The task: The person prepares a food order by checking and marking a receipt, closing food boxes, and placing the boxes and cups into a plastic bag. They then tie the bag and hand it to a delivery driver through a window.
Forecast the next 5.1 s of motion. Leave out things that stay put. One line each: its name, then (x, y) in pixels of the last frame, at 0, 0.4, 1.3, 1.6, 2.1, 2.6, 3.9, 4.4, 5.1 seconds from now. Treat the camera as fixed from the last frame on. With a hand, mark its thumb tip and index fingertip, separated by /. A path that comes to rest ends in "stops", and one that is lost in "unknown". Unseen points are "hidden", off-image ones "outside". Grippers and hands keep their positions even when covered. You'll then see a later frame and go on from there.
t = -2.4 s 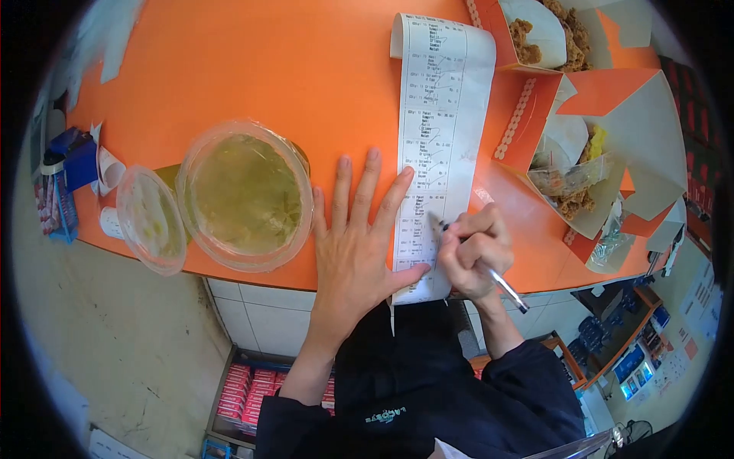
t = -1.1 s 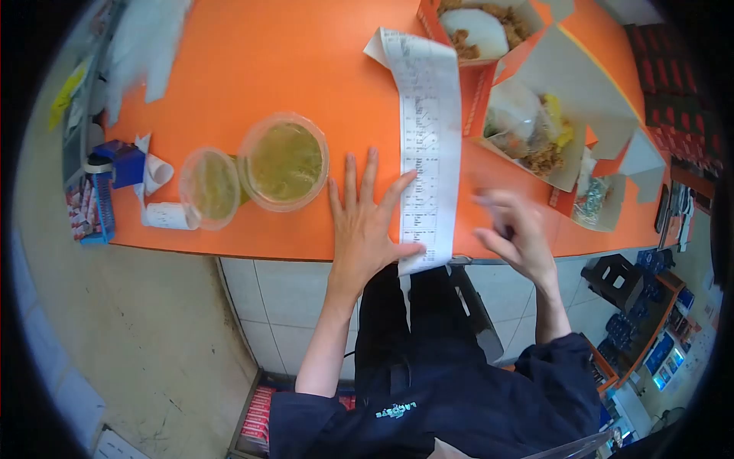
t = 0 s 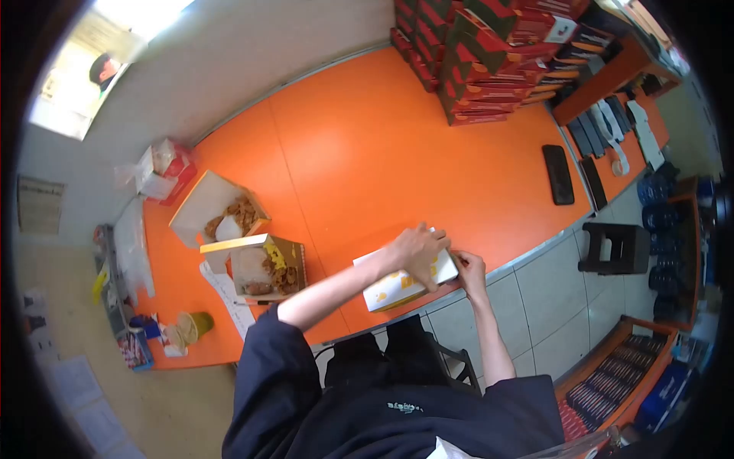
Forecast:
small white and orange food box: (406, 278) (406, 273) (419, 271) (414, 274) (429, 262) stops
large white and yellow food box: (266, 267) (266, 267) (266, 267) (266, 267) (287, 256) (321, 271) (315, 261) stops
large white and yellow food box: (227, 218) (227, 218) (227, 218) (227, 218) (227, 218) (227, 218) (227, 218) (250, 212) (264, 227)
left hand: (429, 287)/(444, 250) (424, 281)/(408, 255) (399, 305)/(407, 267) (393, 303)/(405, 270) (237, 235)/(246, 218) (320, 273)/(333, 245) (299, 289)/(300, 251) (208, 208)/(205, 192) (279, 218)/(283, 188)
right hand: (451, 253)/(449, 253) (422, 259)/(430, 234) (449, 294)/(426, 268) (443, 295)/(423, 278) (320, 266)/(328, 246) (357, 248)/(358, 247) (340, 271)/(312, 250) (274, 198)/(279, 189) (287, 188)/(291, 179)

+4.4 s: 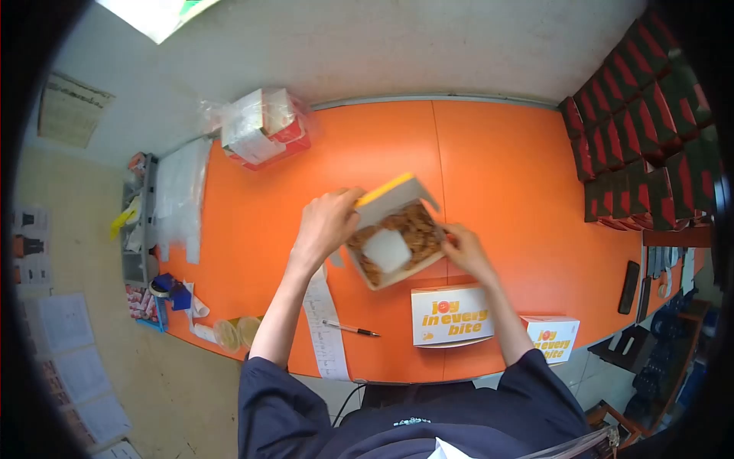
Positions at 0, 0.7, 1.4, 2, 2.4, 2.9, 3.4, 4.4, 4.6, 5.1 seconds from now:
large white and yellow food box: (393, 239) (406, 261) (406, 257) (418, 257) (417, 254) (405, 260) (411, 258) stops
left hand: (367, 232)/(360, 203) (443, 269)/(448, 232) (382, 282)/(378, 271) (361, 295)/(358, 280) (390, 288)/(403, 250) (364, 299)/(358, 287) (149, 255)/(150, 251) (147, 220)/(151, 215) (144, 217)/(149, 212) (167, 223)/(163, 208)
right hand: (436, 239)/(437, 227) (461, 239)/(462, 227) (365, 285)/(372, 279) (357, 281)/(363, 267) (447, 283)/(427, 258) (412, 277)/(404, 259) (174, 240)/(169, 233) (161, 240)/(167, 237) (154, 243)/(154, 234) (154, 210)/(159, 213)

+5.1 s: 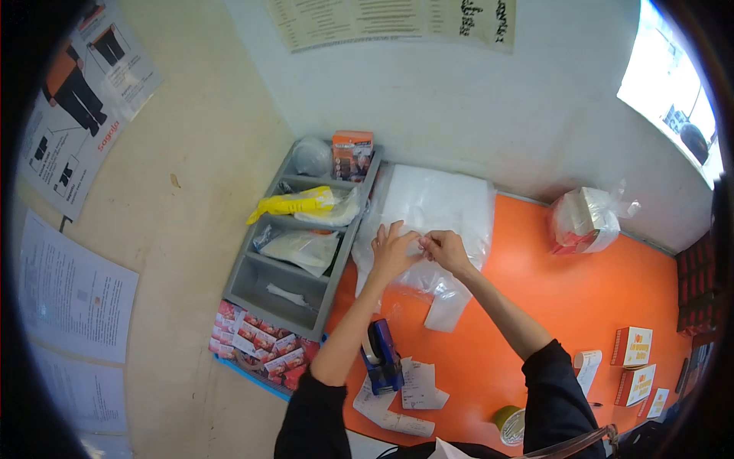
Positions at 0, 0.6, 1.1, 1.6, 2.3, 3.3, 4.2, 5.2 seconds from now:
large white and yellow food box: (635, 384) (635, 384) (635, 384) (635, 384) (635, 384) (635, 384) (635, 384) (639, 421)
clear plastic carrier bag: (424, 247) (652, 368) hidden hidden hidden hidden hidden (633, 418)
left hand: (412, 261)/(415, 237) (433, 293)/(432, 276) unknown

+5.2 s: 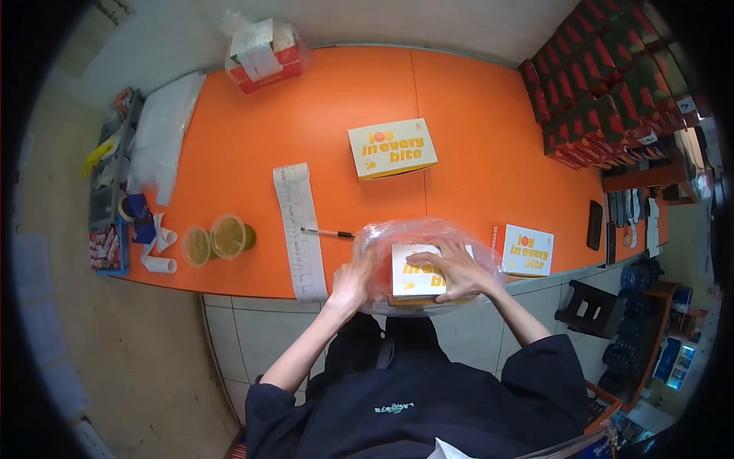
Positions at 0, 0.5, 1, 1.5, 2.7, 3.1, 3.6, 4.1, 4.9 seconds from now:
small white and orange food box: (525, 250) (525, 250) (525, 250) (535, 258) (455, 234) (459, 236) hidden hidden (372, 241)
large white and yellow food box: (430, 271) (430, 255) (430, 255) hidden hidden hidden hidden hidden hidden
large white and yellow food box: (392, 148) (390, 147) (452, 268) (431, 252) (405, 268) hidden hidden hidden hidden
clear plastic carrier bag: (427, 264) (432, 253) (417, 248) (426, 241) (454, 248) (467, 238) (376, 242) (208, 246) (208, 246)
yellow glove packet: (101, 155) (101, 155) (101, 155) (101, 155) (101, 155) (101, 155) (101, 155) (101, 155) (73, 174)
left hand: (373, 287)/(371, 239) (380, 280)/(380, 237) (371, 284)/(372, 237) (431, 286)/(429, 255) (464, 397)/(497, 373) (432, 271)/(439, 244) (82, 377)/(64, 356) (68, 232)/(68, 224) (71, 189)/(77, 181)
right hand: (440, 304)/(414, 263) (405, 177)/(382, 132) (460, 291)/(424, 242) (515, 279)/(517, 252) (467, 299)/(446, 246) (563, 309)/(556, 281) (106, 207)/(103, 208) (96, 181)/(97, 178) (76, 172)/(74, 173)

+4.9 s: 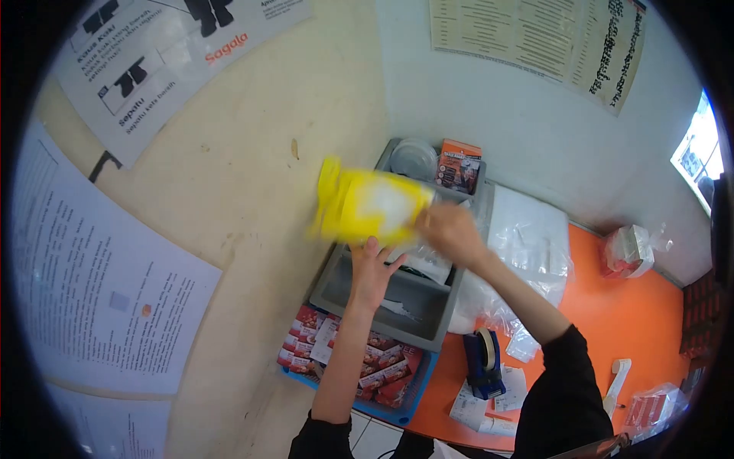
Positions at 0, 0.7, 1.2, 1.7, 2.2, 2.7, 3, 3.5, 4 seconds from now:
yellow glove packet: (373, 207) (412, 339) (420, 273) (393, 283) (437, 225) (411, 181) stops
stack of clear plastic gloves: hidden hidden hidden hidden (498, 225) (424, 212) (431, 197) (430, 204) (434, 209)
crumpled clear plastic gloves: hidden hidden hidden hidden hidden hidden hidden (392, 300) (408, 280)
left hand: (369, 237)/(371, 225) (398, 358)/(403, 332) (392, 289)/(374, 284) (440, 288)/(436, 287) (409, 235)/(419, 195) (389, 200)/(390, 166) (419, 224)/(416, 184) (406, 260)/(396, 262) (407, 274)/(411, 273)
right hand: (428, 227)/(418, 223) (493, 350)/(486, 342) (475, 286)/(477, 283) (442, 295)/(448, 290) (510, 210)/(503, 203) (460, 192)/(456, 182) (449, 211)/(446, 203) (452, 186)/(452, 181) (445, 208)/(448, 203)

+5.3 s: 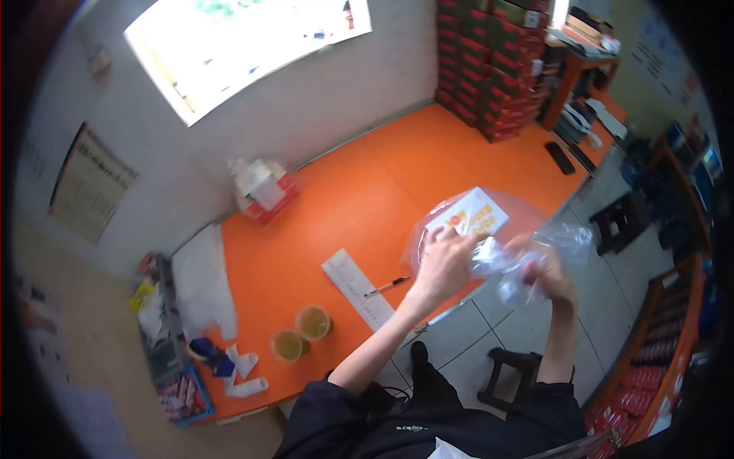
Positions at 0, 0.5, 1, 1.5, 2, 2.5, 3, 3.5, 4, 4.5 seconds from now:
black plastic cutlery: hidden hidden hidden hidden hidden hidden hidden (164, 356) (495, 244) (459, 242)
left hand: (470, 270)/(485, 236) (359, 307)/(351, 285) (144, 351)/(139, 349) (151, 326)/(147, 317) (150, 338)/(140, 323) (149, 337)/(140, 327) (155, 334)/(148, 330) (161, 356)/(164, 340) (476, 290)/(471, 265) (463, 251)/(430, 200)
right hand: (502, 269)/(497, 263) (394, 245)/(398, 226) (146, 329)/(133, 319) (137, 314)/(130, 314) (168, 337)/(174, 334) (151, 331)/(149, 327) (144, 326)/(146, 319) (195, 372)/(196, 365) (500, 268)/(521, 241) (479, 235)/(475, 233)

